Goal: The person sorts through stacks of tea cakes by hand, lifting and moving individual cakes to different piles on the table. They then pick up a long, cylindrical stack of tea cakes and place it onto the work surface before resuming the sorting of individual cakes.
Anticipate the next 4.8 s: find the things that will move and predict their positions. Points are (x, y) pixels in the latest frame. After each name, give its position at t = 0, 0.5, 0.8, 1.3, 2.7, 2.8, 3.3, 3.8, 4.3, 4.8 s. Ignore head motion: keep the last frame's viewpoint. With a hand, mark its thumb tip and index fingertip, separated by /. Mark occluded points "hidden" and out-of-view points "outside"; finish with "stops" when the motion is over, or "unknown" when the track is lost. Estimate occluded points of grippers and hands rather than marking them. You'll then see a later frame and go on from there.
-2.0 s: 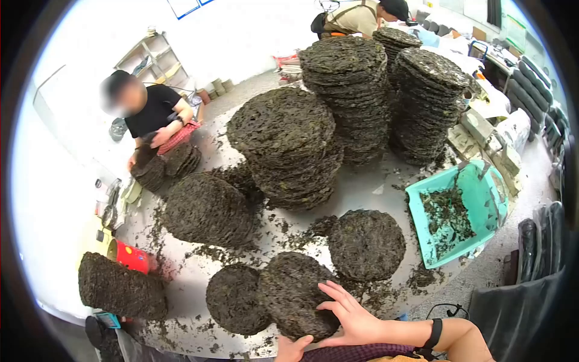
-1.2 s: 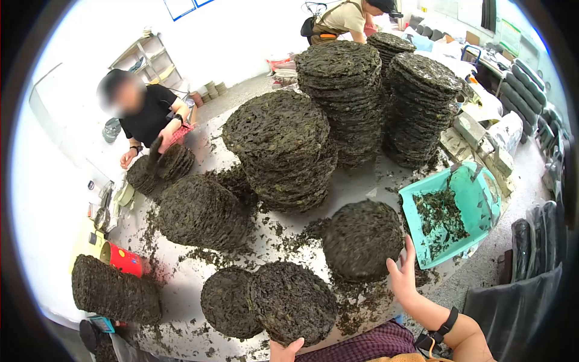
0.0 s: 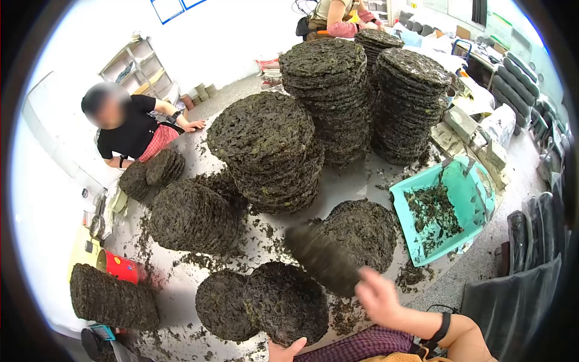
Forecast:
small stack of tea cakes: (286, 304) (287, 300) (355, 243) hidden hidden hidden hidden hidden hidden hidden
small stack of tea cakes: (224, 306) (224, 306) (224, 306) (231, 302) (276, 299) (275, 300) (282, 301) (266, 303) (275, 301) (272, 309)
round dark tea cake: (323, 260) (289, 298) (355, 242) hidden hidden hidden hidden hidden hidden hidden
round dark tea cake: hidden hidden hidden hidden (280, 296) (279, 297) (351, 242) (347, 241) hidden hidden
round dark tea cake: hidden hidden hidden hidden hidden hidden hidden hidden (277, 297) (351, 240)
left hand: (304, 337)/(286, 319) (285, 334)/(276, 308) (247, 328)/(228, 318) (232, 328)/(222, 326) (301, 336)/(283, 316) (298, 336)/(280, 313) (293, 344)/(281, 321) (293, 338)/(273, 316) (295, 341)/(283, 321) (299, 346)/(278, 327)
right hand: (362, 290)/(357, 271) (328, 334)/(312, 313) (402, 239)/(401, 233) (341, 298)/(336, 281) (307, 342)/(297, 302) (309, 337)/(298, 302) (389, 262)/(400, 236) (311, 341)/(296, 315) (347, 319)/(335, 290) (390, 266)/(393, 239)

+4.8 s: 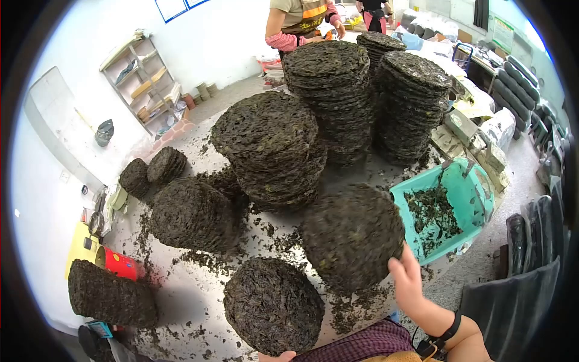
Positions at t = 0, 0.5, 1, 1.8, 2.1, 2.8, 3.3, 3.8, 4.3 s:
small stack of tea cakes: (273, 306) (278, 304) (273, 306) (260, 300) (354, 243) hidden hidden hidden hidden
thick stack of tea cakes: (353, 235) (353, 235) (353, 235) (353, 235) (353, 248) (357, 179) (357, 184) stops
short stack of tea cakes: (187, 213) (187, 213) (187, 213) (187, 213) (187, 213) (187, 213) (205, 233) (269, 306) (258, 315)
round dark tea cake: hidden (279, 302) (354, 239) hidden hidden hidden hidden hidden hidden
round dark tea cake: hidden hidden hidden hidden hidden hidden (203, 231) (267, 305) (312, 254)
left hand: (300, 345)/(278, 325) (296, 347)/(283, 321) (290, 349)/(272, 323) (282, 337)/(263, 319) (368, 300)/(370, 268) (168, 234)/(175, 240) (205, 269)/(179, 263) (282, 340)/(270, 324) (262, 352)/(257, 337)
right hand: (391, 264)/(393, 237) (311, 347)/(293, 319) (408, 256)/(421, 221) (415, 248)/(428, 221) (410, 276)/(419, 250) (371, 225)/(375, 198) (318, 301)/(309, 279) (299, 343)/(284, 315) (349, 266)/(345, 259)

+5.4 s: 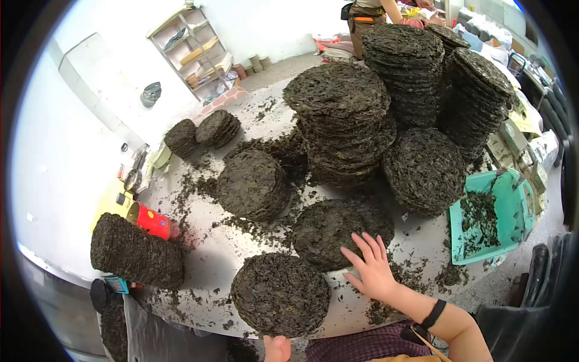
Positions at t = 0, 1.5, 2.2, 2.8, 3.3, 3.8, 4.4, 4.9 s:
short stack of tea cakes: (280, 295) (287, 298) (295, 297) (298, 291) (290, 293) (292, 292) (296, 290) (282, 296)
round dark tea cake: (343, 233) (357, 242) hidden hidden hidden hidden hidden hidden
round dark tea cake: hidden hidden (309, 270) (298, 290) (365, 239) hidden hidden hidden
round dark tea cake: hidden hidden hidden hidden hidden hidden (295, 288) (357, 234)
left hand: (281, 333)/(283, 320) (299, 330)/(286, 314) (311, 331)/(298, 311) (322, 332)/(312, 312) (318, 330)/(303, 309) unknown
right hand: (351, 277)/(347, 250) (354, 306)/(357, 270) (352, 303)/(344, 282) (333, 340)/(324, 303) (398, 263)/(410, 244) unknown

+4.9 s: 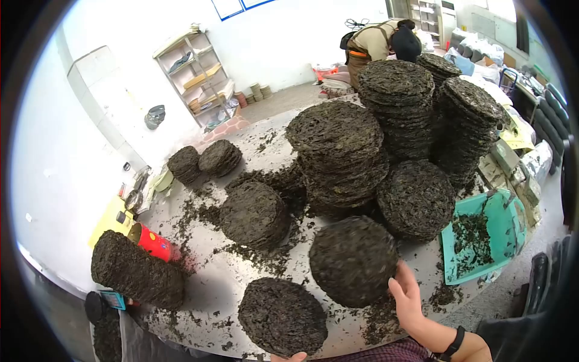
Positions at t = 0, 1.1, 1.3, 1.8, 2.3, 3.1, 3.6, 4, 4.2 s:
short stack of tea cakes: (282, 318) (358, 265) (358, 265) (340, 283) (433, 181) hidden hidden hidden hidden
left hand: (306, 349)/(289, 333) (324, 330)/(299, 302) (327, 288)/(302, 267) (300, 295)/(305, 290) (308, 311)/(296, 298) (239, 348)/(218, 341) unknown
right hand: (390, 288)/(392, 275) (386, 276)/(409, 248) (394, 272)/(413, 257) (374, 279)/(387, 275) (468, 196)/(459, 195) (397, 298)/(395, 287) unknown

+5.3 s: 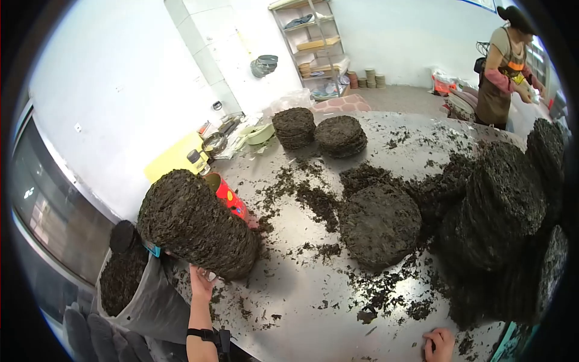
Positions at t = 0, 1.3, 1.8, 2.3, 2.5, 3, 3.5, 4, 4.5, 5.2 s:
long cylindrical stack of tea cakes: (199, 224) (288, 165) stops
short stack of tea cakes: (380, 226) (384, 222) (399, 251) (436, 322) (442, 329) (414, 351) outside outside (366, 361) outside
round dark tea cake: hidden hidden hidden hidden hidden (415, 341) (469, 342) (447, 361) (447, 361) hidden
round dark tea cake: hidden hidden hidden hidden hidden hidden hidden hidden (363, 352) (453, 358)
left hand: (197, 262)/(194, 265) (366, 234)/(357, 234) (387, 271)/(383, 262) (379, 333)/(382, 322) (392, 350)/(389, 334) outside/(357, 356) outside outside outside outside
right hand: (432, 341)/(432, 334) (436, 339)/(437, 334) (431, 344)/(434, 341) outside/(438, 356) outside/(455, 352) outside outside outside outside outside

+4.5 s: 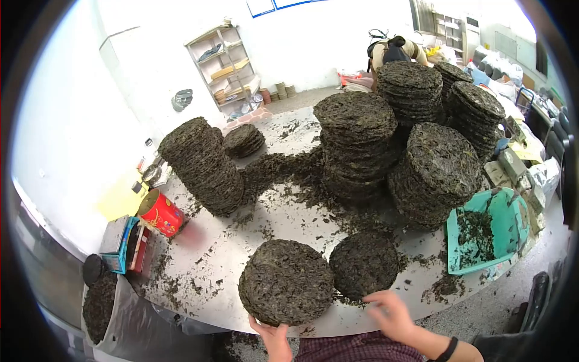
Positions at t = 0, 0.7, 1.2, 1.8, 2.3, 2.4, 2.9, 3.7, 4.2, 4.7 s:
short stack of tea cakes: (286, 282) (281, 289) (286, 291) (282, 289) (280, 289) (281, 289) (279, 296) (294, 299) (282, 301) (279, 301)
round dark tea cake: (286, 281) (362, 257) (360, 267) hidden hidden hidden hidden hidden hidden hidden
round dark tea cake: hidden hidden (288, 289) (377, 247) (350, 246) (370, 247) (299, 277) hidden hidden hidden
round dark tea cake: hidden hidden hidden hidden hidden hidden hidden hidden (282, 300) (364, 260)
left hand: (287, 322)/(252, 313) (283, 326)/(252, 319) (287, 323)/(256, 313) (276, 325)/(258, 315) (270, 321)/(244, 323) (269, 322)/(243, 320) (273, 327)/(246, 317) (286, 328)/(274, 314) (288, 333)/(270, 316) (296, 338)/(272, 320)
right hand: (372, 311)/(371, 300) (395, 277)/(393, 267) (319, 332)/(312, 316) (397, 269)/(403, 252) (375, 278)/(381, 256) (396, 268)/(405, 249) (335, 310)/(326, 285) (312, 342)/(319, 316) (393, 282)/(412, 256) (394, 276)/(403, 259)

